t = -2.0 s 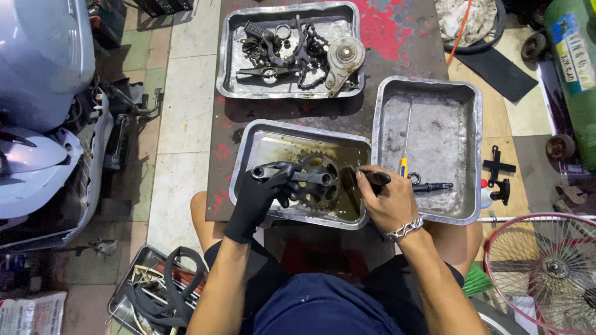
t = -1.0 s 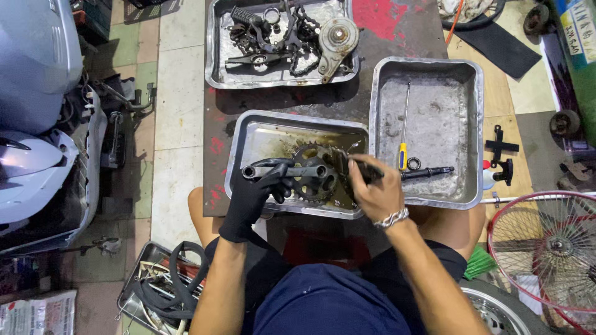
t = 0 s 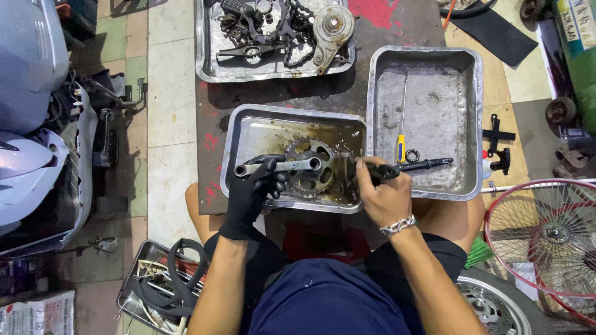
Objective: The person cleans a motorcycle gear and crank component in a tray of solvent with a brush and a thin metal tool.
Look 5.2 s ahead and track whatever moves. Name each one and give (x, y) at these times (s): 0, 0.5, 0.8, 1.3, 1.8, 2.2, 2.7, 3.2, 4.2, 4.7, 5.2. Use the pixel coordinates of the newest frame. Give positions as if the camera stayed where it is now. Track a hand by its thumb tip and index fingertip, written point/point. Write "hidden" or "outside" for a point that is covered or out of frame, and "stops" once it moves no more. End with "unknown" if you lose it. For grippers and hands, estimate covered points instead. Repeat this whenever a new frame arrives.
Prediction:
metal crank arm with toothed chainring: (299, 167) (287, 165) (296, 163) (307, 164) (307, 161) (306, 160) (306, 162) (305, 162) (293, 167) stops
paintbrush with black and red handle: (363, 170) (355, 169) (351, 168) (348, 185) (358, 176) (359, 180) (351, 137) (355, 150) (344, 174) (348, 167) (343, 165)
left hand: (272, 160)/(282, 161) (238, 162)/(262, 157) (257, 173)/(266, 167) (281, 181)/(284, 192) (287, 184)/(285, 183) (288, 187)/(286, 181) (285, 188)/(284, 185) (284, 187)/(283, 184) (275, 199)/(270, 187) (275, 201)/(272, 188) (269, 197)/(270, 192)
right hand: (362, 164)/(361, 163) (352, 162)/(350, 159) (349, 162)/(347, 161) (346, 177)/(343, 179) (353, 166)/(354, 168) (357, 173)/(353, 178) (346, 132)/(344, 133) (351, 146)/(351, 147) (338, 171)/(340, 168) (343, 167)/(345, 163) (356, 186)/(341, 164)

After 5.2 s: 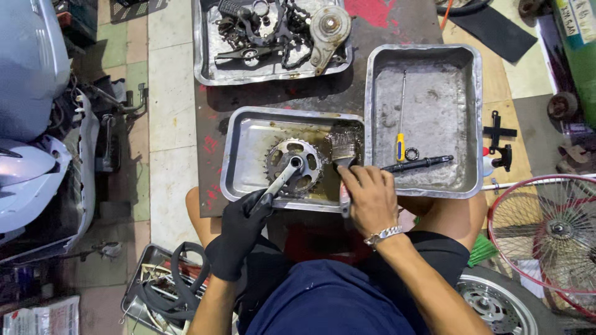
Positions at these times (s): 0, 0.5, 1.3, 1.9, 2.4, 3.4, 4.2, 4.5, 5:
long screwdriver with yellow handle: (401, 122) (403, 125) (354, 201) (348, 197) (347, 197) (344, 198) stops
right hand: (357, 188)/(342, 166) (400, 145)/(413, 124) (362, 217)/(360, 201) (354, 207)/(353, 194) (355, 211)/(351, 196) (352, 213)/(350, 200) (350, 212)/(348, 198) stops

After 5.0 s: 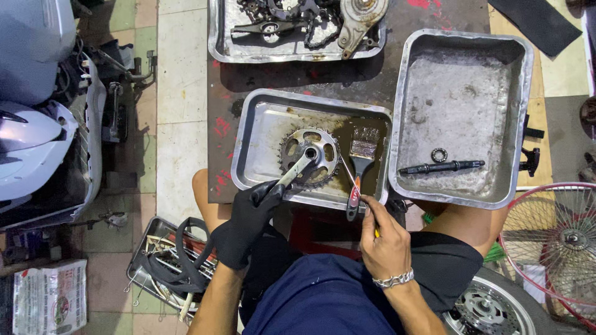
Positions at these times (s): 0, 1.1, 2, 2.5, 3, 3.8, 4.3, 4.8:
metal crank arm with toothed chainring: (306, 159) (309, 157) (313, 156) (316, 153) (318, 154) (323, 153) (323, 152) (318, 164)
paintbrush with black and red handle: (359, 169) (359, 169) (374, 160) (365, 184) (371, 181) (363, 173) (374, 177) (364, 182)
long screwdriver with yellow handle: (361, 195) (390, 190) (447, 113) stops
left hand: (279, 193)/(283, 186) (282, 190)/(287, 185) (290, 186)/(291, 180) (301, 188)/(299, 175) (302, 189)/(302, 178) (307, 187)/(304, 190) (307, 185)/(305, 182) (303, 191)/(299, 198)
right hand: (366, 210)/(366, 195) (394, 202)/(393, 188) (374, 179)/(371, 159) (362, 171)/(362, 171) (370, 168)/(370, 169) (358, 162)/(355, 165) (365, 169)/(363, 171) (358, 175)/(355, 171)

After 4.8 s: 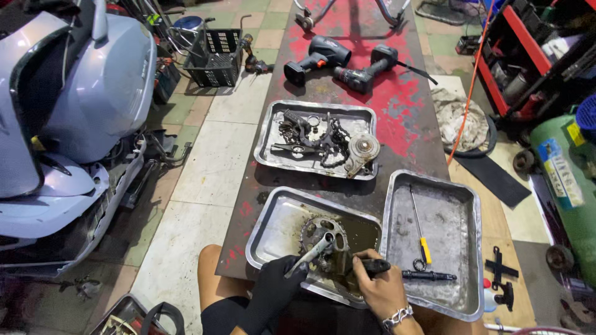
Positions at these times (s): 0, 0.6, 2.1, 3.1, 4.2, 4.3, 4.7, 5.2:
metal crank arm with toothed chainring: (321, 244) (323, 239) (326, 241) (334, 227) (344, 228) (343, 229) (342, 229) (327, 231)
paintbrush with black and red handle: (359, 264) (358, 263) (390, 255) (380, 238) (374, 250) (377, 259) (376, 262) (387, 263)
steel tray of dirty solvent: (317, 245) (317, 245) (322, 232) stops
left hand: (306, 265)/(300, 274) (306, 260)/(300, 268) (290, 217)/(295, 218) (325, 181)/(327, 188) (355, 182)/(351, 190) (355, 182)/(351, 191) (353, 184)/(349, 191) (315, 181)/(317, 193)
right hand: (353, 259)/(351, 256) (354, 264)/(354, 253) (387, 245)/(390, 248) (369, 234)/(368, 231) (368, 245)/(370, 241) (369, 251)/(371, 249) (369, 256)/(371, 251) (384, 252)/(385, 257)

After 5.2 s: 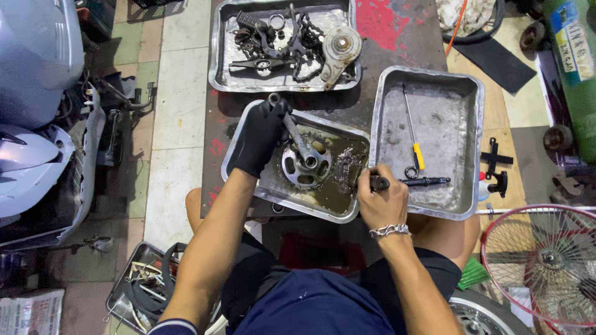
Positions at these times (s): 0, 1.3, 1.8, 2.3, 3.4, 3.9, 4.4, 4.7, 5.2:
metal crank arm with toothed chainring: (305, 157) (316, 161) (313, 159) (313, 161) (313, 149) (328, 150) (331, 145) stops
paintbrush with black and red handle: (371, 181) (347, 160) (361, 175) (368, 184) (377, 189) (351, 180) (354, 178) (357, 176) (354, 173)
steel tray of dirty solvent: (297, 161) (297, 161) (297, 161) (297, 161) (302, 155) (304, 155) (299, 150) stops
left hand: (283, 104)/(288, 117) (305, 107)/(308, 118) (297, 106)/(300, 117) (298, 107)/(302, 116) (267, 125)/(265, 117) (296, 179)/(289, 173) (321, 186)/(310, 184) (322, 188)/(311, 187) (317, 188)/(306, 187)
right hand: (367, 170)/(370, 174) (341, 163)/(344, 157) (356, 169)/(359, 170) (363, 175)/(366, 178) (371, 182)/(374, 181) (352, 178)/(352, 175) (353, 171)/(349, 170) (356, 169)/(351, 170) (350, 167)/(346, 168)

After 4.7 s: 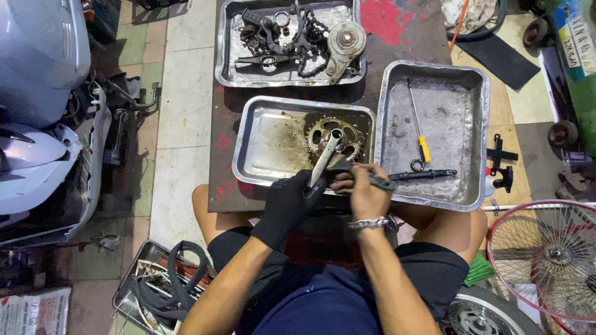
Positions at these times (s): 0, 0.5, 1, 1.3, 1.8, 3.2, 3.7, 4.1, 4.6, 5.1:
metal crank arm with toothed chainring: (332, 142) (329, 143) (328, 143) (325, 143) (317, 146) (287, 157) stops
paintbrush with black and red handle: (359, 173) (356, 170) (354, 165) (361, 163) (363, 171) (337, 167) stops
long screwdriver with yellow handle: (418, 126) (418, 126) (418, 126) (418, 126) (418, 126) (349, 194) (337, 197) (332, 203) stops
left hand: (324, 184)/(313, 183) (320, 184)/(308, 184) (313, 182)/(305, 176) (309, 182)/(302, 174) (296, 180)/(290, 177) (269, 177)/(262, 176) (270, 178)/(265, 178) (271, 179)/(265, 181) (271, 178)/(269, 182) (273, 178)/(269, 186)
right hand: (358, 165)/(353, 167) (352, 163)/(348, 165) (353, 160)/(349, 162) (361, 158)/(358, 160) (361, 163)/(362, 159) (356, 206)/(356, 192) (349, 212)/(344, 198) (343, 220)/(337, 204) (345, 223)/(339, 207) (342, 220)/(336, 203)

